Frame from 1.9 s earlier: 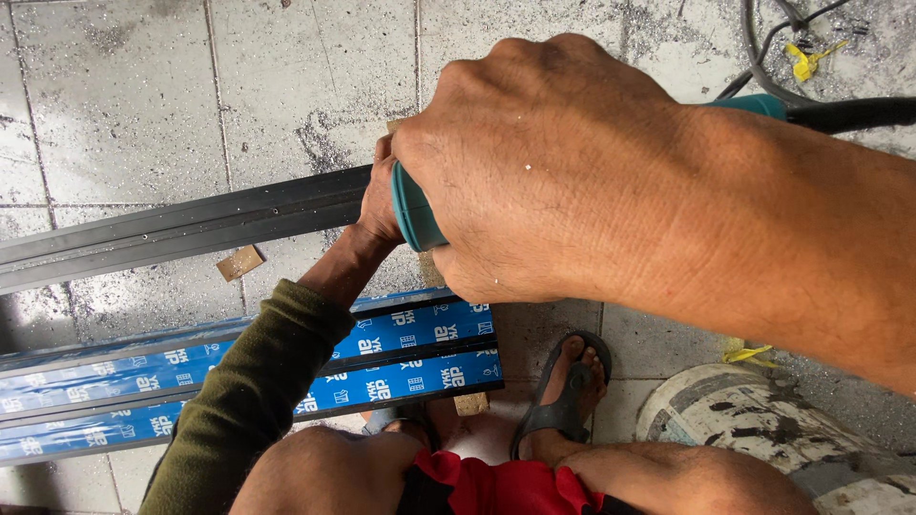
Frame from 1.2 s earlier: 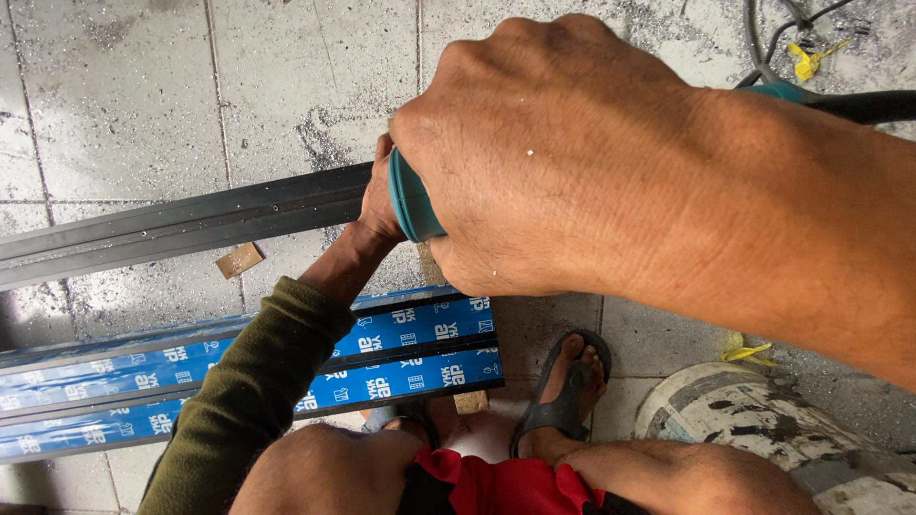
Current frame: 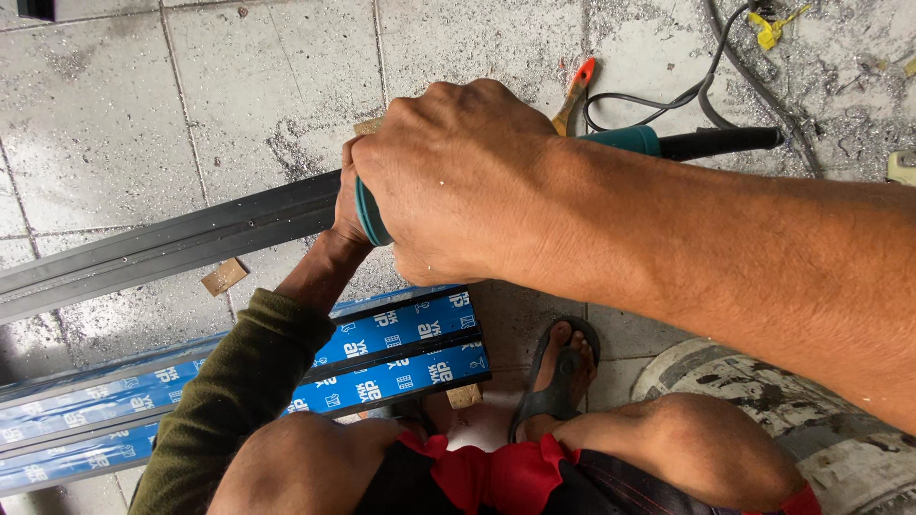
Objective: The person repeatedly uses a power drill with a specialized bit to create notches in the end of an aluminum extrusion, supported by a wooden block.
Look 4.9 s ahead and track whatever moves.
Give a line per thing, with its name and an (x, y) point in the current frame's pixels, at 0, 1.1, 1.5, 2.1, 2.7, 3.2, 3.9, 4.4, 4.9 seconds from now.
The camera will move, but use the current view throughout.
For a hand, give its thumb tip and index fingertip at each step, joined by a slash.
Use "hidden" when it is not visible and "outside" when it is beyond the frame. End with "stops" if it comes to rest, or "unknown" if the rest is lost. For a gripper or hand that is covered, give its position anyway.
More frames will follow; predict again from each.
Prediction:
teal power drill: (375, 212) (385, 221) (386, 225) (657, 117) (623, 149) (591, 132) (611, 146) stops
black aluminum extrusion with blue film: (186, 239) (182, 246) (173, 246) (153, 252) (112, 268) (112, 268) (30, 295) (147, 285) (160, 294)
short aluminum profile piece: hidden hidden hidden (423, 176) (391, 244) (389, 266) (475, 135) (458, 125) (431, 199)
left hand: (362, 144)/(395, 139) (412, 199)/(412, 188) (419, 206)/(420, 180) (438, 214)/(420, 153) (421, 276)/(386, 212) (412, 304)/(378, 233) (331, 227)/(293, 188) (324, 245)/(300, 234) (340, 286)/(295, 237)
right hand: (427, 235)/(406, 202) (428, 236)/(420, 203) (434, 244)/(448, 214) (689, 103)/(667, 107) (657, 138)/(659, 150) (610, 136)/(651, 113) (500, 117)/(490, 101) (470, 148)/(477, 113) (440, 241)/(436, 229)

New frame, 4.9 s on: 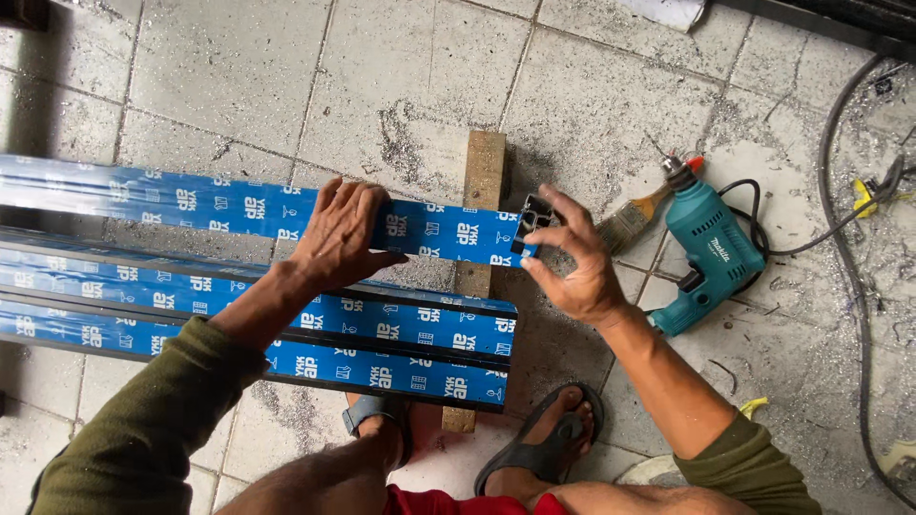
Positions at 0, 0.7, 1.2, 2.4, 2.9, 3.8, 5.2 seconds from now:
teal power drill: (711, 243) (711, 243) (726, 228) (731, 227) (732, 227) (732, 227) (709, 237)
black aluminum extrusion with blue film: (258, 209) (309, 209) (364, 204) (371, 204) (370, 204) (367, 206) (360, 206)
short aluminum profile piece: (535, 225) (524, 239) stops
left hand: (402, 269)/(385, 208) (525, 284)/(535, 203) (527, 278)/(531, 207) (519, 275)/(532, 217) stops
right hand: (525, 266)/(529, 253) (624, 237)/(697, 197) (726, 230)/(787, 228) (730, 228)/(782, 227) (731, 229)/(782, 228) (729, 230)/(783, 229) (757, 248)/(779, 264)

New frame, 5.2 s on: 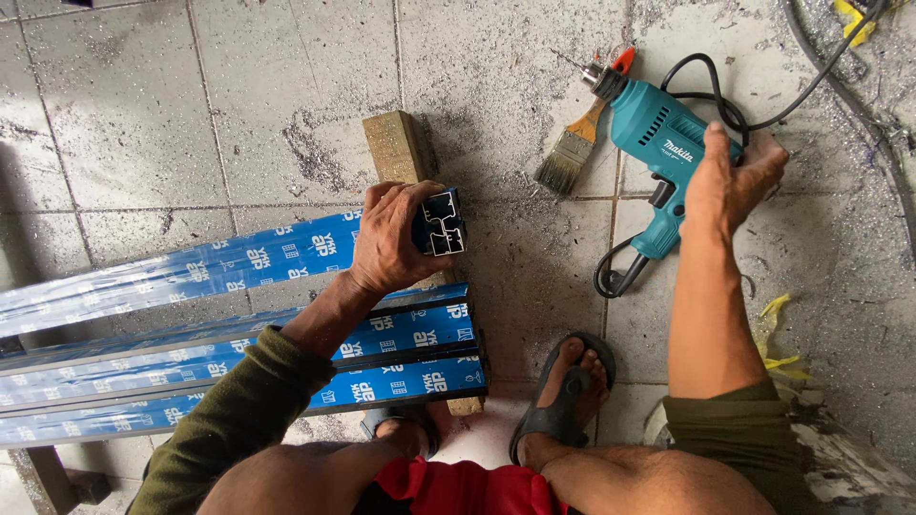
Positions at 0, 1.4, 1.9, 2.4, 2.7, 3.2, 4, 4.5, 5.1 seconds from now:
teal power drill: (666, 140) (664, 149) (760, 123) (570, 247) (452, 322) (432, 316) (408, 309) stops
black aluminum extrusion with blue film: (229, 265) (226, 269) (184, 288) stops
right hand: (721, 135)/(756, 143) (690, 154)/(695, 143) (842, 132)/(790, 91) (579, 337)/(579, 193) (475, 397)/(455, 284) (449, 388)/(436, 285) (418, 371)/(416, 288) (431, 368)/(425, 285) (430, 362)/(432, 310)

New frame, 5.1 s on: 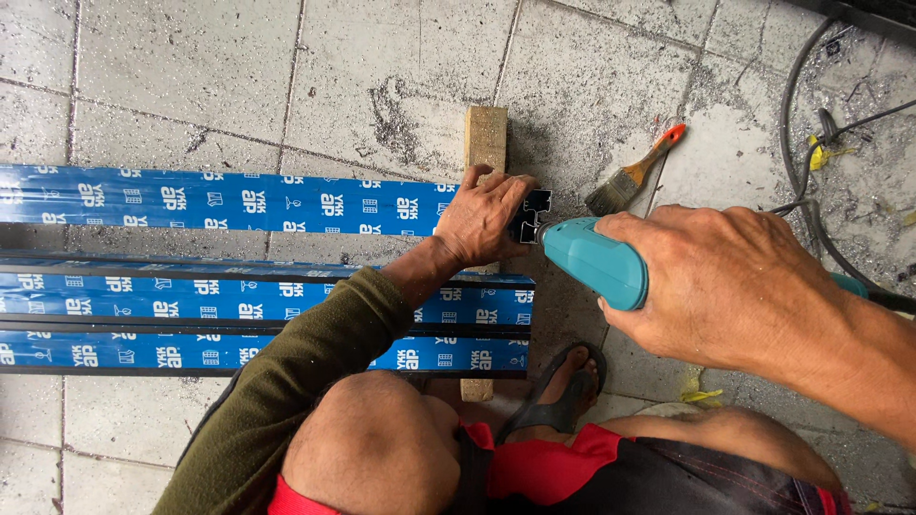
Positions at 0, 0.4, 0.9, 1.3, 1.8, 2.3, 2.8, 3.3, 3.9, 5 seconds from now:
teal power drill: (598, 262) (597, 260) (609, 260) (625, 232) (611, 228) (609, 227) (611, 226) (612, 222) (578, 218) (582, 224)
black aluminum extrusion with blue film: (258, 202) (252, 201) (248, 200) (238, 202) (238, 203) (240, 201) (238, 200) (238, 200) (253, 195) (298, 194)
short aluminum profile piece: (531, 216) (529, 216) (532, 217) (533, 218) (532, 221) (534, 221) (532, 220) (532, 222) (528, 230) (512, 227)
right hand: (618, 304)/(614, 265) (624, 299)/(613, 264) (622, 302)/(608, 236) (643, 279)/(631, 198) (625, 282)/(614, 199) (628, 275)/(616, 206) (626, 276)/(611, 197) (627, 273)/(611, 197) (604, 257)/(615, 237) (600, 268)/(607, 218)

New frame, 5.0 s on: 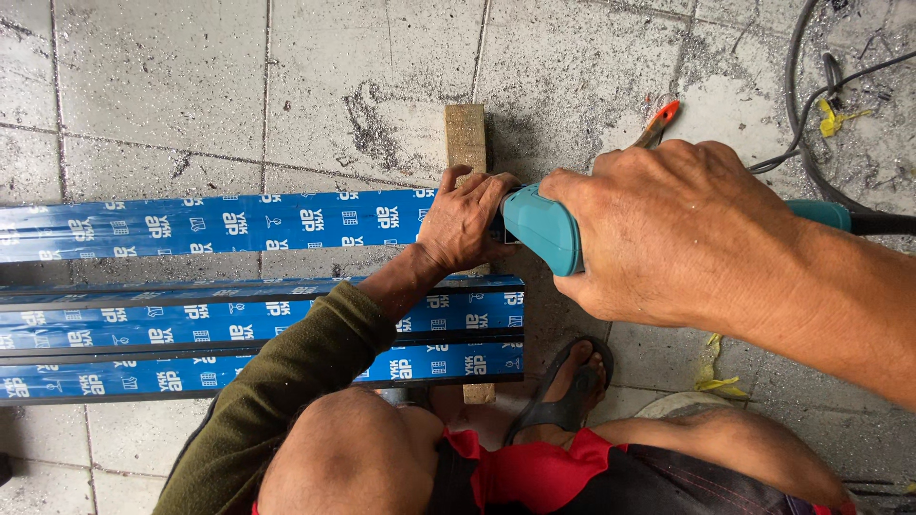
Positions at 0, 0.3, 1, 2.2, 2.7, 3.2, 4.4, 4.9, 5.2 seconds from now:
teal power drill: (548, 229) (547, 229) (801, 134) (707, 181) stops
black aluminum extrusion with blue film: (250, 225) (253, 223) (293, 220) (338, 243) (338, 243) (338, 243) (17, 311) (1, 399) outside
short aluminum profile piece: (502, 225) (503, 225) (513, 217) (576, 277) stops
left hand: (526, 248)/(518, 192) (528, 248)/(518, 194) (517, 254)/(516, 192) (579, 301)/(586, 248) (414, 288)/(413, 249) (250, 321)/(212, 289) (204, 233)/(206, 222) (233, 297)/(199, 286) (252, 385)/(195, 392)
right hand: (568, 276)/(573, 222) (568, 276)/(579, 229) (795, 182)/(792, 106) (788, 206)/(812, 159) unknown

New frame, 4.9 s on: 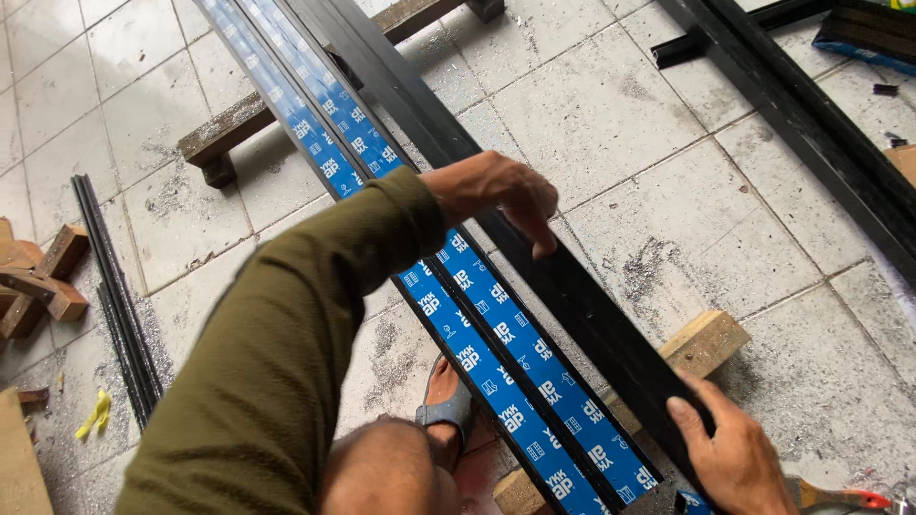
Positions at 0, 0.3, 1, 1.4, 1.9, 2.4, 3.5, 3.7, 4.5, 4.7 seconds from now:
black aluminum extrusion with blue film: (479, 193) (415, 239) (430, 272) (431, 298) (415, 280) (433, 256) (385, 208) stops
black aluminum extrusion: (809, 129) (809, 129) (809, 129) (809, 129) (850, 178) (881, 214) (549, 197) (538, 213) (538, 231) (548, 240)
left hand: (542, 263)/(523, 237) (501, 314)/(453, 279) (421, 183)/(374, 142) (379, 205)/(380, 209) (377, 214)/(386, 217) (414, 194)/(385, 168) (477, 124)/(482, 141) (444, 104)/(449, 126) (578, 331)/(628, 296) (582, 319)/(629, 288)
right hand: (673, 410)/(676, 376) (597, 461)/(602, 418) (580, 480)/(599, 423) outside unknown

